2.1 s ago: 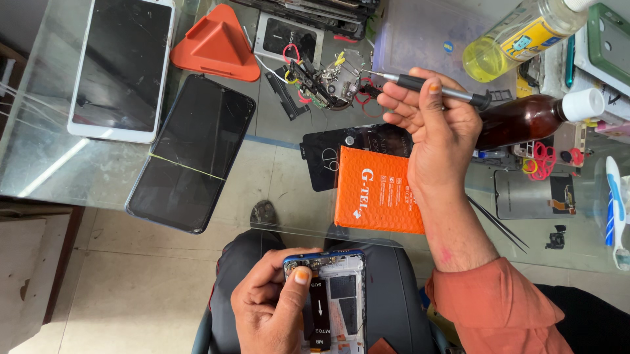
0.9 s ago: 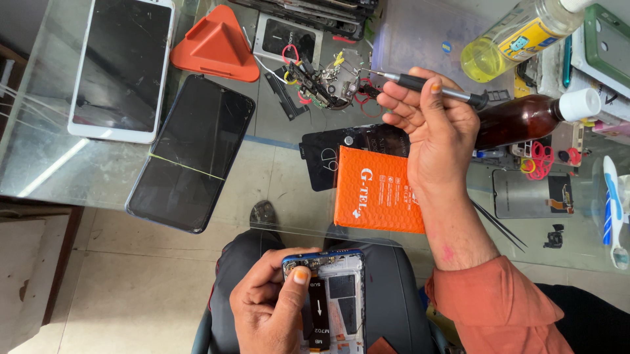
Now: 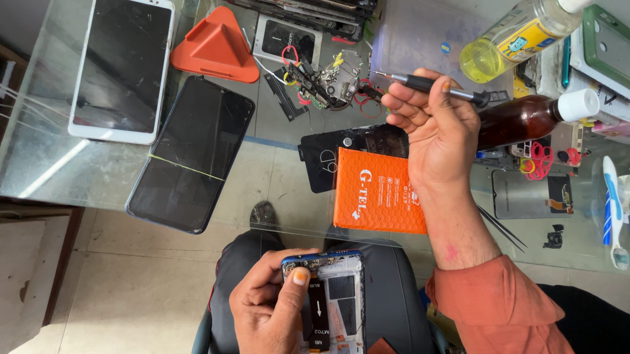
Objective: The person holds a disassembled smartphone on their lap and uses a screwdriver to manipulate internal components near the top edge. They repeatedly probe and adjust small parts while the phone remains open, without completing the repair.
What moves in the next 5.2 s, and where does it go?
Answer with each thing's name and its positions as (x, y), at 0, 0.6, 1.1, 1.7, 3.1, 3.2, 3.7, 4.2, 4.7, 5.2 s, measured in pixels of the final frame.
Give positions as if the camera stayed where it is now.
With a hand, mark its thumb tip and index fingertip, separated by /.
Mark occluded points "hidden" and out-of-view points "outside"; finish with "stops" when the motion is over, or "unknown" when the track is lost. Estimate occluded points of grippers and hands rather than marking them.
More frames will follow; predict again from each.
disassembled blue smartphone: (326, 308) (327, 309) (327, 310) (325, 309) (326, 309) (326, 308) (325, 308) (325, 308) (324, 310) (333, 337)
black and silver precision screwdriver: (433, 87) (448, 113) (392, 102) (384, 94) (383, 99) (383, 99) (386, 99) (379, 103) (403, 88) (474, 262)
right hand: (447, 82)/(419, 75) (446, 106)/(425, 112) (373, 93)/(367, 72) (373, 83)/(365, 79) (372, 73)/(374, 81) (374, 72)/(374, 80) (371, 79)/(364, 72) (369, 76)/(367, 80) (369, 73)/(377, 71) (419, 242)/(418, 235)

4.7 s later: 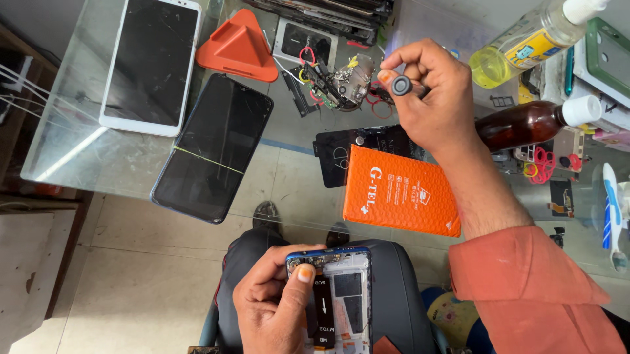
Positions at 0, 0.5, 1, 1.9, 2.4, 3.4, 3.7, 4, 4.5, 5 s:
disassembled blue smartphone: (330, 306) (338, 333) outside outside outside outside outside outside outside outside
black and silver precision screwdriver: (415, 88) (483, 261) outside outside outside outside outside outside outside outside
left hand: (306, 267)/(315, 253) (313, 282)/(322, 266) outside outside outside outside outside outside outside outside
right hand: (383, 72)/(391, 70) (428, 240)/(427, 234) outside outside outside outside outside outside outside outside

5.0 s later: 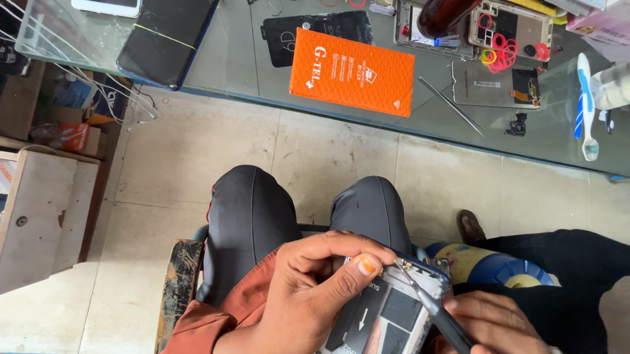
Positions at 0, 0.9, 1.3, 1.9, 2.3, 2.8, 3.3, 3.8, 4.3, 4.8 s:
black and silver precision screwdriver: (453, 331) (442, 341) (444, 345) (444, 345) (447, 345) (455, 344) (465, 333) (468, 332) (488, 328) (504, 349)
left hand: (372, 265)/(385, 259) (377, 276)/(392, 269) (376, 280)/(392, 276) (377, 282)/(392, 277) (378, 281)/(393, 277) (382, 288)/(395, 282) (384, 289)/(393, 269) (385, 292)/(393, 263) (375, 287)/(372, 225) (374, 307)/(381, 265)
right hand: (465, 341)/(448, 321) (466, 344)/(465, 322) (467, 346)/(459, 327) (470, 346)/(461, 324) (471, 344)/(463, 327) (477, 350)/(467, 325) (493, 325)/(465, 326) (497, 321)/(477, 330) (508, 318)/(458, 299) (530, 337)/(497, 328)

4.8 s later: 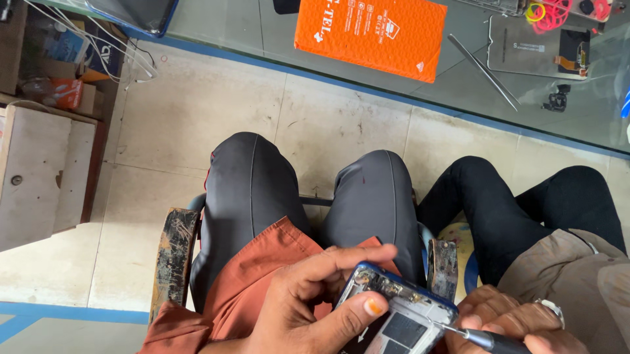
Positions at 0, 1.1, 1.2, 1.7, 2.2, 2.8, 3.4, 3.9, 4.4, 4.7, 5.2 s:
disassembled blue smartphone: (387, 325) (378, 325) (376, 324) (377, 325) (375, 325) (374, 321) (378, 322) (376, 319) (368, 320) (369, 323) (362, 317)
black and silver precision screwdriver: (507, 345) (520, 353) (520, 353) outside outside outside outside outside outside outside (521, 353)
left hand: (377, 304)/(387, 257) (373, 303)/(359, 307) (372, 302)/(353, 309) (376, 309)/(370, 304) (377, 312)/(373, 306) (370, 307)/(373, 301) (376, 306)/(378, 298) (374, 297)/(378, 273) (351, 280)/(370, 251) (347, 280)/(367, 268) (345, 278)/(364, 258)
right hand: (536, 335)/(501, 323) (553, 349)/(540, 338) (557, 350)/(540, 337) (558, 346)/(515, 330) (545, 349)/(488, 334) (545, 341)/(492, 327) (537, 346)/(485, 330) (536, 344)/(495, 333) (519, 329)/(505, 326) (482, 324)/(492, 326) (524, 345)/(505, 329)

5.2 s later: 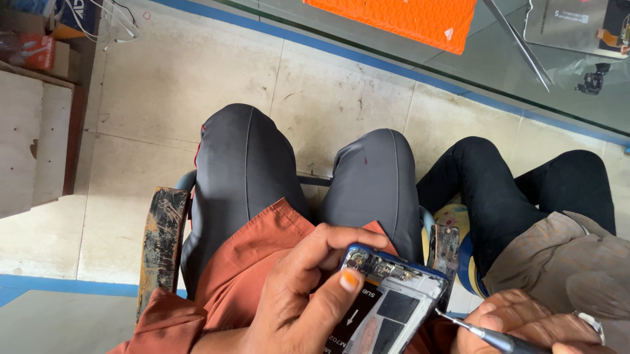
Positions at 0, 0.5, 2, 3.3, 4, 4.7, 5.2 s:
disassembled blue smartphone: (374, 315) (374, 314) (388, 324) stops
black and silver precision screwdriver: (522, 348) (521, 348) (541, 312) (519, 323) (520, 323) (516, 321) (512, 316)
left hand: (357, 272)/(377, 251) (370, 278)/(374, 255) (382, 303)/(384, 264) (375, 302)/(384, 265) (371, 310)/(390, 268) (360, 289)/(381, 272) (357, 294)/(382, 265)
right hand: (526, 340)/(507, 323) (564, 353)/(526, 327) (596, 350)/(551, 305) outside/(527, 310) outside/(530, 310) outside/(523, 307) (566, 352)/(515, 305)

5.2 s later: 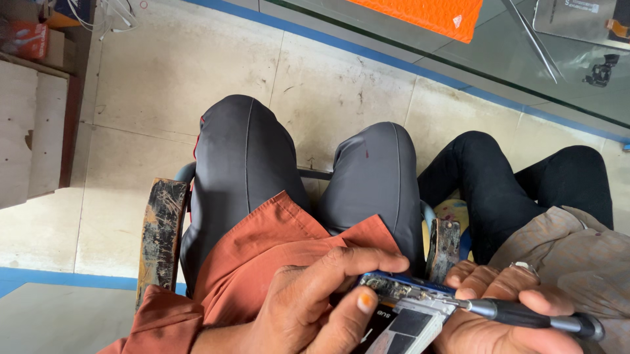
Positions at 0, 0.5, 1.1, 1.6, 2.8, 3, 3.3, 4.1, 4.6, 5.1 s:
black and silver precision screwdriver: (516, 314) (519, 308) (474, 279) (478, 290) (481, 292) (478, 290) (476, 289) (470, 286) (470, 284) (470, 281)
left hand: (364, 292)/(389, 262) (375, 307)/(390, 256) (374, 292)/(382, 261) (382, 303)/(388, 283) (372, 310)/(389, 305) (365, 314)/(382, 300) (392, 308)/(381, 276) (379, 296)/(380, 287) (380, 303)/(368, 280) (371, 297)/(376, 281)
right hand: (570, 349)/(519, 303) (577, 345)/(525, 300) (536, 311)/(489, 276) (541, 322)/(491, 290) (544, 321)/(492, 291) (542, 317)/(491, 287) (542, 318)/(492, 284) (529, 311)/(483, 282) stops

